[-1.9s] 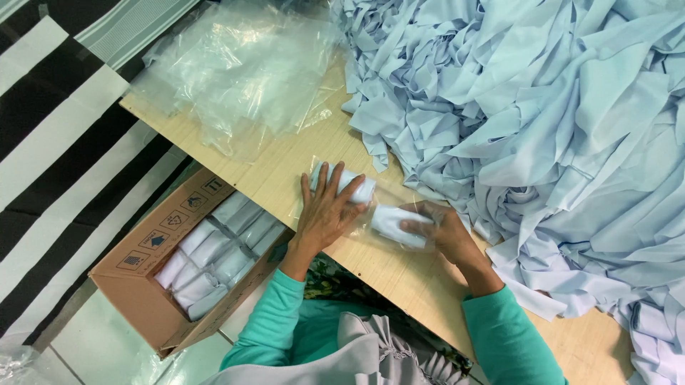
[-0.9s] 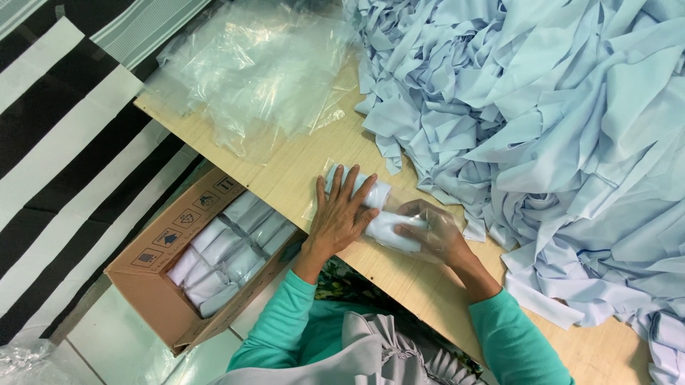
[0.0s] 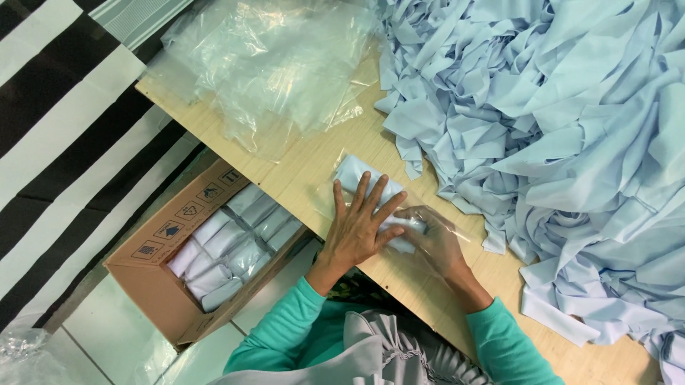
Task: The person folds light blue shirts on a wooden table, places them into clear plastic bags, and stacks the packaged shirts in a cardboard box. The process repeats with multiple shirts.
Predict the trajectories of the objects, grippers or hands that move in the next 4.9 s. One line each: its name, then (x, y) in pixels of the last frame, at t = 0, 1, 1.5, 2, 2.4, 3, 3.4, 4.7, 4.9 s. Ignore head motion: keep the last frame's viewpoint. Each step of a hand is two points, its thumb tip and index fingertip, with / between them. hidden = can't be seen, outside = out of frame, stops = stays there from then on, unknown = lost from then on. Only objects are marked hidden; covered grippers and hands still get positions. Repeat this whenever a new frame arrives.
clear plastic bag: (392, 212) (395, 200) (376, 191) (369, 186) (362, 177) (391, 207) (380, 206) (441, 294) (441, 282)
rolled light blue cloth: (396, 229) (384, 211) (348, 190) (341, 184) (330, 172) (360, 207) (346, 203) (438, 262) (434, 261)
rolled light blue cloth: (367, 181) (361, 160) (361, 160) (361, 160) (361, 160) (357, 169) (360, 182) (473, 282) (470, 281)
left hand: (405, 232)/(406, 192) (410, 238)/(409, 191) (413, 244)/(406, 188) (412, 245)/(405, 190) (407, 243)/(392, 182) (388, 183)/(402, 165) (384, 192)/(381, 178) (401, 301)/(410, 299) (397, 286)/(408, 287)
right hand: (396, 226)/(400, 214) (410, 231)/(407, 214) (391, 218)/(386, 196) (393, 222)/(388, 184) (396, 212)/(384, 175) (478, 242)/(466, 209) (496, 297)/(485, 270) (452, 329)/(451, 311) (461, 323)/(456, 319)

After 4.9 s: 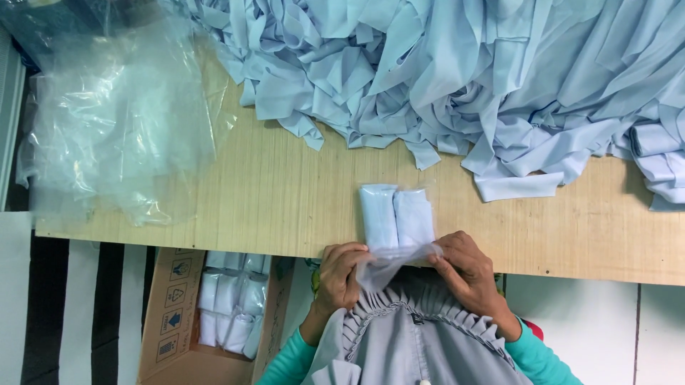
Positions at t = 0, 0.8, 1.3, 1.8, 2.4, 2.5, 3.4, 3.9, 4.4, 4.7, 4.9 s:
clear plastic bag: (396, 233) (402, 226) (367, 247) (317, 291) (217, 319) (228, 306) (250, 279) (275, 251) hidden hidden hidden
rolled light blue cloth: (379, 218) (384, 223) (354, 252) (308, 291) (204, 316) (216, 303) (243, 275) (266, 249) hidden hidden hidden
rolled light blue cloth: (414, 219) (419, 223) (363, 249) (313, 312) (225, 325) (236, 312) (256, 284) (284, 254) hidden hidden hidden
long light blue cloth: (659, 155) (659, 155) (659, 155) (659, 155) (659, 155) (659, 155) (659, 155) (659, 155) (659, 155) (659, 155) outside
left hand: (360, 263)/(369, 257) (364, 232)/(356, 206) (341, 268)/(347, 241) (299, 303)/(268, 273) (210, 327)/(215, 320) (218, 311)/(222, 306) (260, 278)/(248, 285) (276, 264)/(260, 269) (270, 238)/(272, 229) (454, 204)/(463, 194) (517, 198)/(531, 193)
right hand: (432, 258)/(429, 256) (376, 271)/(374, 233) (375, 282)/(364, 247) (344, 307)/(323, 276) (221, 303)/(206, 279) (237, 293)/(219, 288) (233, 272)/(247, 262) (258, 312)/(251, 302) (464, 231)/(446, 217) (602, 173)/(592, 158) (609, 167)/(631, 147)

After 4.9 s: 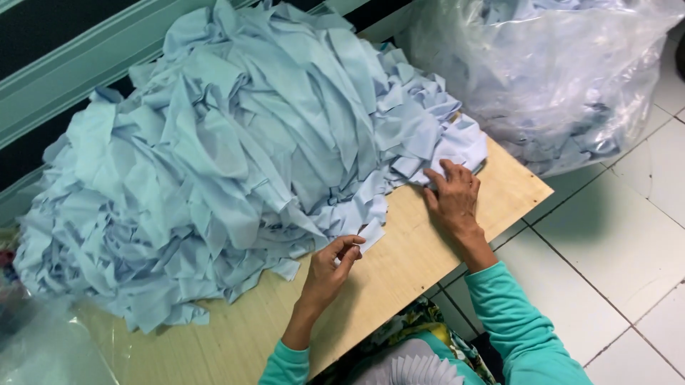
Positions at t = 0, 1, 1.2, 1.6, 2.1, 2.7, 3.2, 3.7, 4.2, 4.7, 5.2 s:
long light blue cloth: (455, 150) (398, 206) (383, 220) (303, 244) (232, 260) (186, 277) (206, 262) (187, 275) (181, 281) (223, 264) (231, 257)
left hand: (356, 250)/(363, 241) (376, 219)/(373, 201) (357, 222)/(358, 209) (274, 265)/(269, 245) (304, 284)/(288, 257) (187, 288)/(177, 274) (187, 273)/(191, 265) (169, 278)/(175, 269) (162, 289)/(170, 280) (178, 287)/(179, 272) (257, 280)/(243, 255)
right hand: (427, 190)/(427, 173) (379, 265)/(372, 265) (389, 262)/(382, 264) (363, 261)/(353, 262) (318, 260)/(306, 244) (331, 241)/(323, 224) (336, 227)/(326, 214) (334, 252)/(332, 248) (338, 264)/(334, 260) (359, 246)/(353, 242) (339, 268)/(332, 259)

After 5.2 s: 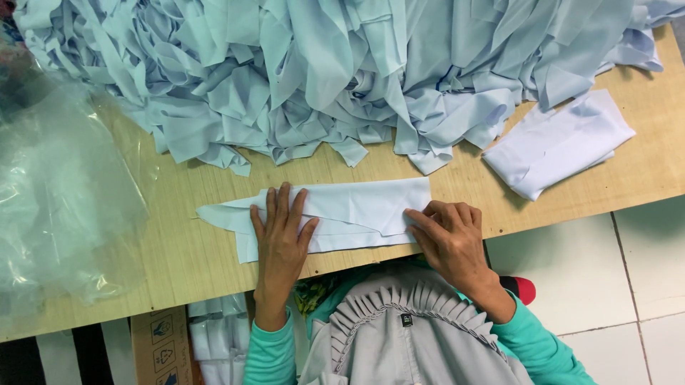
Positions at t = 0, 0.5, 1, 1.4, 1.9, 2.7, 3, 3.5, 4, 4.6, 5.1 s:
long light blue cloth: (337, 218) (332, 218) (308, 231) (309, 229) (311, 223) (325, 230) (323, 231) (322, 230) (321, 231) (325, 230) (333, 225)
left hand: (316, 220)/(303, 190) (314, 220)/(301, 191) (244, 240)/(239, 223) (212, 239)/(198, 237) (215, 218)/(209, 222) (256, 229)/(239, 212) (256, 235)/(240, 216) (256, 238)/(240, 243) (249, 233)/(239, 227) (257, 227)/(229, 215) (280, 227)/(253, 206)
right hand: (415, 224)/(409, 213) (411, 227)/(406, 215) (301, 195)/(298, 192) (269, 201)/(255, 204) (274, 203)/(249, 207) (277, 202)/(241, 200) (275, 204)/(261, 214) (280, 203)/(266, 212) (276, 214)/(263, 215) (274, 212)/(264, 212) (270, 196)/(265, 198)

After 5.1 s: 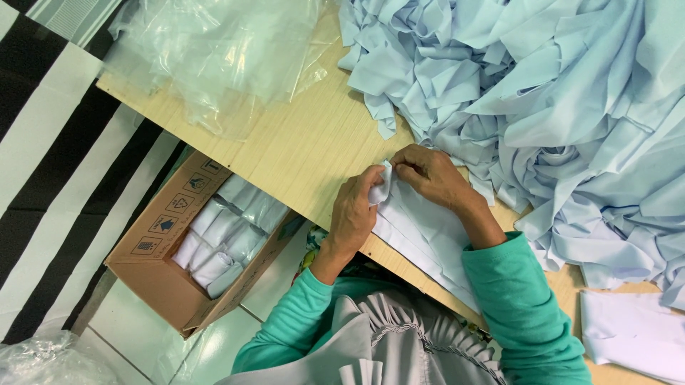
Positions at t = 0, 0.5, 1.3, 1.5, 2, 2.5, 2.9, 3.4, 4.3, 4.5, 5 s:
long light blue cloth: (422, 233) (421, 233) (421, 234) (421, 234) (423, 233) (426, 234) (432, 237) (439, 239) (433, 239) (416, 225) (406, 216)
left hand: (375, 197)/(382, 165) (372, 194)/(383, 172) (377, 199)/(378, 171) (378, 198)/(372, 165) (376, 195)/(379, 156) (385, 204)/(382, 167) (382, 209)/(401, 182) (393, 220)/(405, 192) (391, 205)/(383, 197) (378, 177)/(375, 168) (366, 181)/(365, 168)
right hand: (398, 169)/(391, 168) (391, 173)/(391, 167) (392, 178)/(388, 172) (388, 182)/(388, 173) (391, 184)/(385, 164) (395, 185)/(393, 172) (411, 185)/(398, 175) (418, 183)/(410, 191) (407, 189)/(405, 182) (406, 169)/(403, 155) (401, 157)/(397, 144)

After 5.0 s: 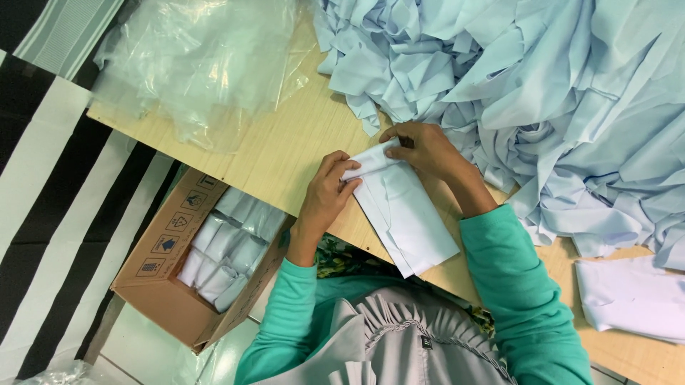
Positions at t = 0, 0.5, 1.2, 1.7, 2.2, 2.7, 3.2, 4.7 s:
long light blue cloth: (401, 209) (399, 208) (398, 207) (399, 210) (405, 217) (407, 218) (406, 220) (411, 222)
left hand: (359, 179)/(356, 167) (365, 180)/(361, 175) (366, 177)/(353, 157) (363, 180)/(362, 155) (368, 186)/(378, 178) (371, 197)/(380, 188) (375, 204)/(379, 191) (399, 199)/(384, 169)
right hand: (390, 152)/(384, 141) (387, 151)/(383, 140) (387, 149)/(383, 137) (394, 153)/(389, 144) (413, 170)/(398, 157) (418, 180)/(404, 177) (410, 180)/(403, 166) (401, 182)/(401, 167)

